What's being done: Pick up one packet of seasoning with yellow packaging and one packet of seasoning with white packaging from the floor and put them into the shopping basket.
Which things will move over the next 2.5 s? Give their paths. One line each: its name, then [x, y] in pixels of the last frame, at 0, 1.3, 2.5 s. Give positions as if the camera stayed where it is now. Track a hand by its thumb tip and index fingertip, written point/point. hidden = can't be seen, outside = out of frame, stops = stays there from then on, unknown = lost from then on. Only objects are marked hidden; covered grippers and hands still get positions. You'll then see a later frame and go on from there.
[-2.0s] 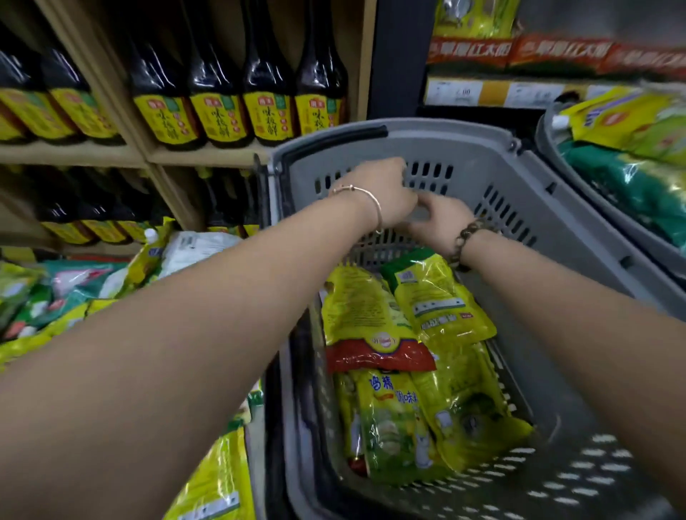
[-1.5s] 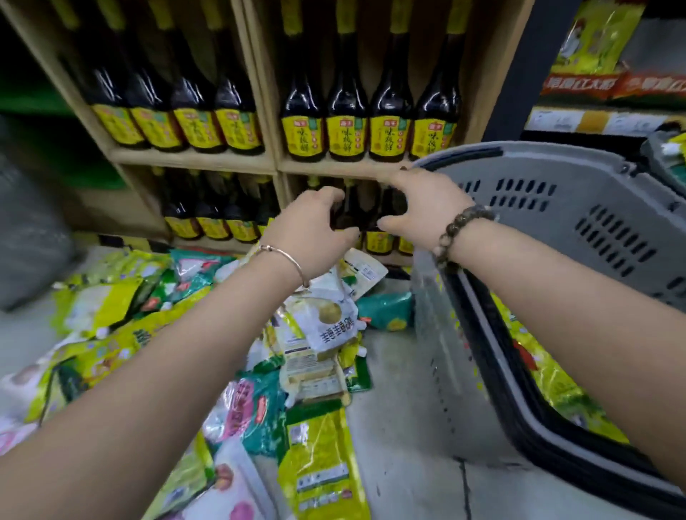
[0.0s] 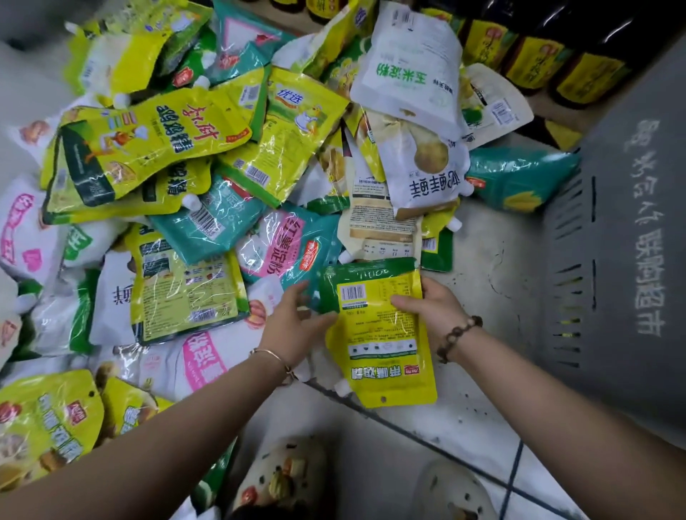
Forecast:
yellow spouted pouch with green band and barcode: [377, 332] [323, 230] outside
white and beige seasoning pouch: [416, 155] [404, 179] hidden
left hand: [333, 314]/[311, 281] [313, 231]/[310, 223] outside
right hand: [386, 299]/[389, 283] [408, 173]/[426, 180] outside

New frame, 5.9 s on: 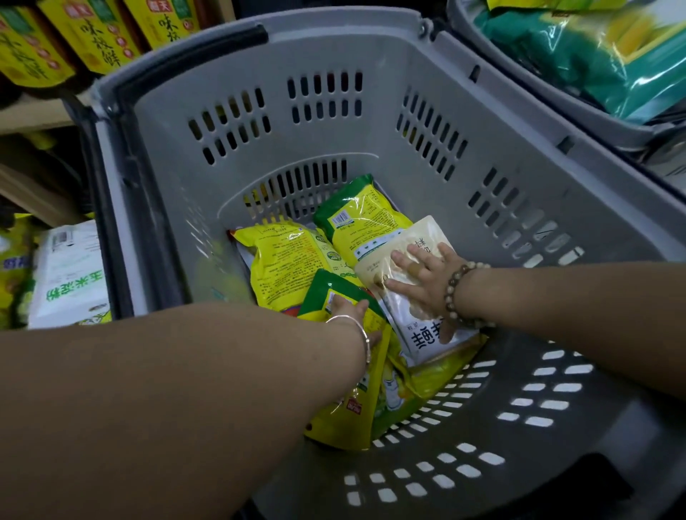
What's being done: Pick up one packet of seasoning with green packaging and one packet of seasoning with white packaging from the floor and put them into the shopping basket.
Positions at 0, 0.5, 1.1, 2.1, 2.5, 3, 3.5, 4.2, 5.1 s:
yellow spouted pouch with green band and barcode: [345, 362] [346, 321] stops
teal green corn starch packet: hidden hidden [46, 359] [226, 287] [208, 297] [99, 403] [73, 396] [19, 395] outside
white corn starch packet with green lettering: [70, 276] [70, 276] [70, 276] [70, 276] [70, 276] [70, 276] [70, 276] [121, 263] outside
left hand: [373, 344]/[390, 313] [369, 224]/[363, 148] outside [94, 366]/[81, 342] [85, 371]/[84, 351] [34, 420]/[67, 362] [41, 406]/[31, 398] outside outside
right hand: [438, 339]/[384, 274] [360, 234]/[350, 178] outside [214, 301]/[220, 275] [197, 293]/[215, 293] [56, 377]/[55, 386] [53, 277]/[71, 268] [123, 251]/[151, 242] outside

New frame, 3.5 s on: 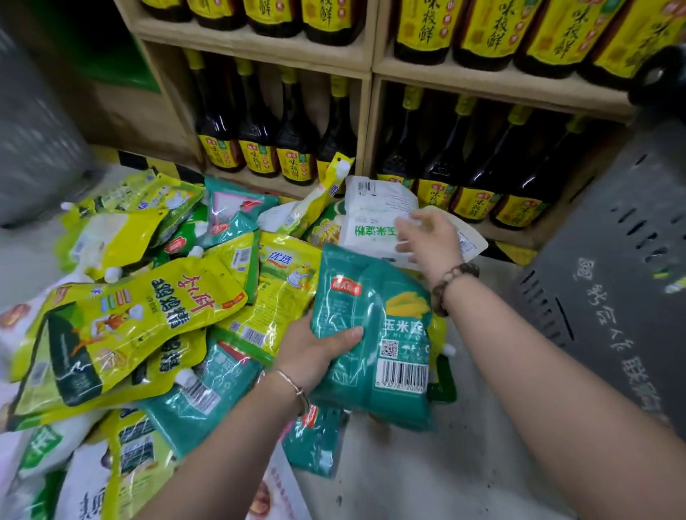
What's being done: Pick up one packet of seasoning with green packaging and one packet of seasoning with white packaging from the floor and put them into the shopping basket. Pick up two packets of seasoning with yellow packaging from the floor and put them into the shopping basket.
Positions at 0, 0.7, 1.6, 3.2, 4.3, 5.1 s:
teal green corn starch packet: [373, 335] [322, 306] [281, 204] outside [644, 276] outside
white corn starch packet with green lettering: [378, 220] [389, 229] [466, 180] outside outside outside
left hand: [362, 331]/[354, 318] [307, 295]/[303, 297] [258, 188]/[250, 199] outside outside/[654, 257] outside
right hand: [395, 218]/[402, 217] [410, 220]/[423, 222] [480, 188]/[502, 159] outside outside outside

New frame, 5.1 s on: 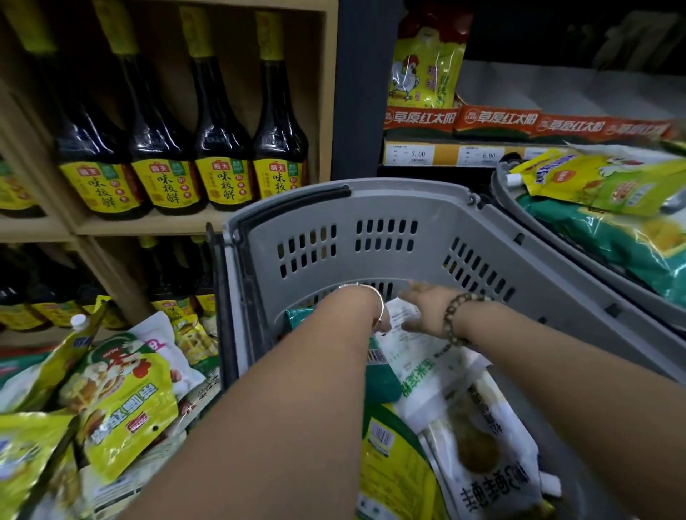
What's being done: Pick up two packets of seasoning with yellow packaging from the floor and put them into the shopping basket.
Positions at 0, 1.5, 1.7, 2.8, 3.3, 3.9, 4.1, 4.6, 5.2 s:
yellow seasoning packet with blue lettering: [27, 456] [27, 456] [23, 483] outside outside outside outside outside outside
yellow and green chicken seasoning pouch: [118, 402] [118, 402] [118, 402] [118, 402] [118, 402] [125, 399] [118, 410] [91, 439] outside
left hand: [384, 325]/[366, 332] outside outside outside outside outside outside outside outside
right hand: [398, 325]/[396, 287] [27, 494]/[69, 464] [1, 497]/[43, 495] outside/[12, 490] [111, 411]/[123, 391] [101, 408]/[164, 342] [120, 397]/[158, 383] [106, 424]/[116, 395] outside

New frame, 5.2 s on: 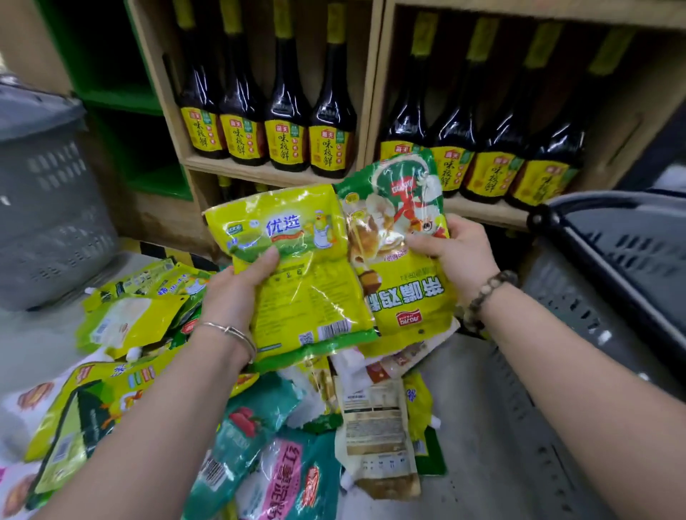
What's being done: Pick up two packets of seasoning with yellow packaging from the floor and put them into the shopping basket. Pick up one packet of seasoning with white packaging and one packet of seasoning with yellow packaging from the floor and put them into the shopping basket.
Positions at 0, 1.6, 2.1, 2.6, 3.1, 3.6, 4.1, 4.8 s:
yellow seasoning packet with blue lettering: [295, 273] hidden hidden outside outside stops
yellow and green chicken seasoning pouch: [399, 252] outside outside outside outside stops
white starch packet with pink label: [386, 362] [386, 362] [386, 362] [386, 362] [386, 362] [386, 362] [386, 362] [357, 324]
right hand: [400, 240]/[407, 227] outside outside outside outside/[684, 412] [632, 264]/[608, 215] [408, 308]/[420, 295] [379, 327]/[399, 305]

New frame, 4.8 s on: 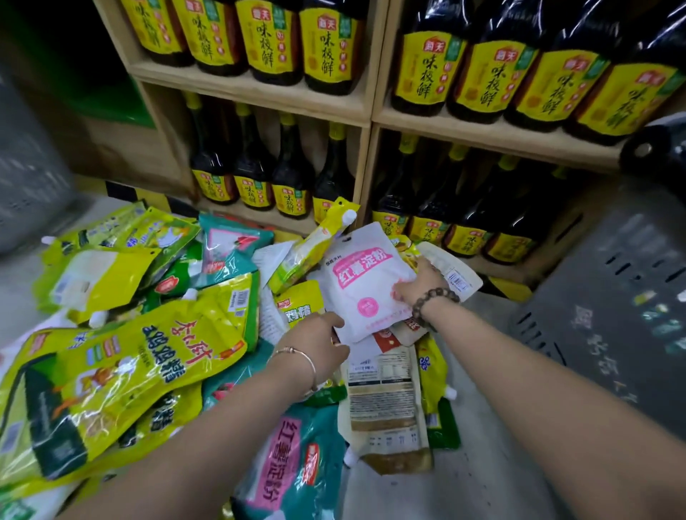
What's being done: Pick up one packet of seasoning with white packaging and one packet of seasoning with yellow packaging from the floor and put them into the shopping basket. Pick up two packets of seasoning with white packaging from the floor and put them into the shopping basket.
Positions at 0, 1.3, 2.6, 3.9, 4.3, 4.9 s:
white starch packet with pink label: [364, 281] [310, 323] [322, 303] [648, 339] [637, 331] outside
yellow and green chicken seasoning pouch: [405, 252] [405, 252] [472, 228] outside outside outside
left hand: [345, 342]/[343, 318] [303, 289]/[295, 286] [296, 251]/[309, 236] [623, 304]/[567, 286] outside/[641, 313] outside
right hand: [391, 285]/[416, 259] [379, 307]/[382, 318] [459, 258]/[491, 258] outside outside outside

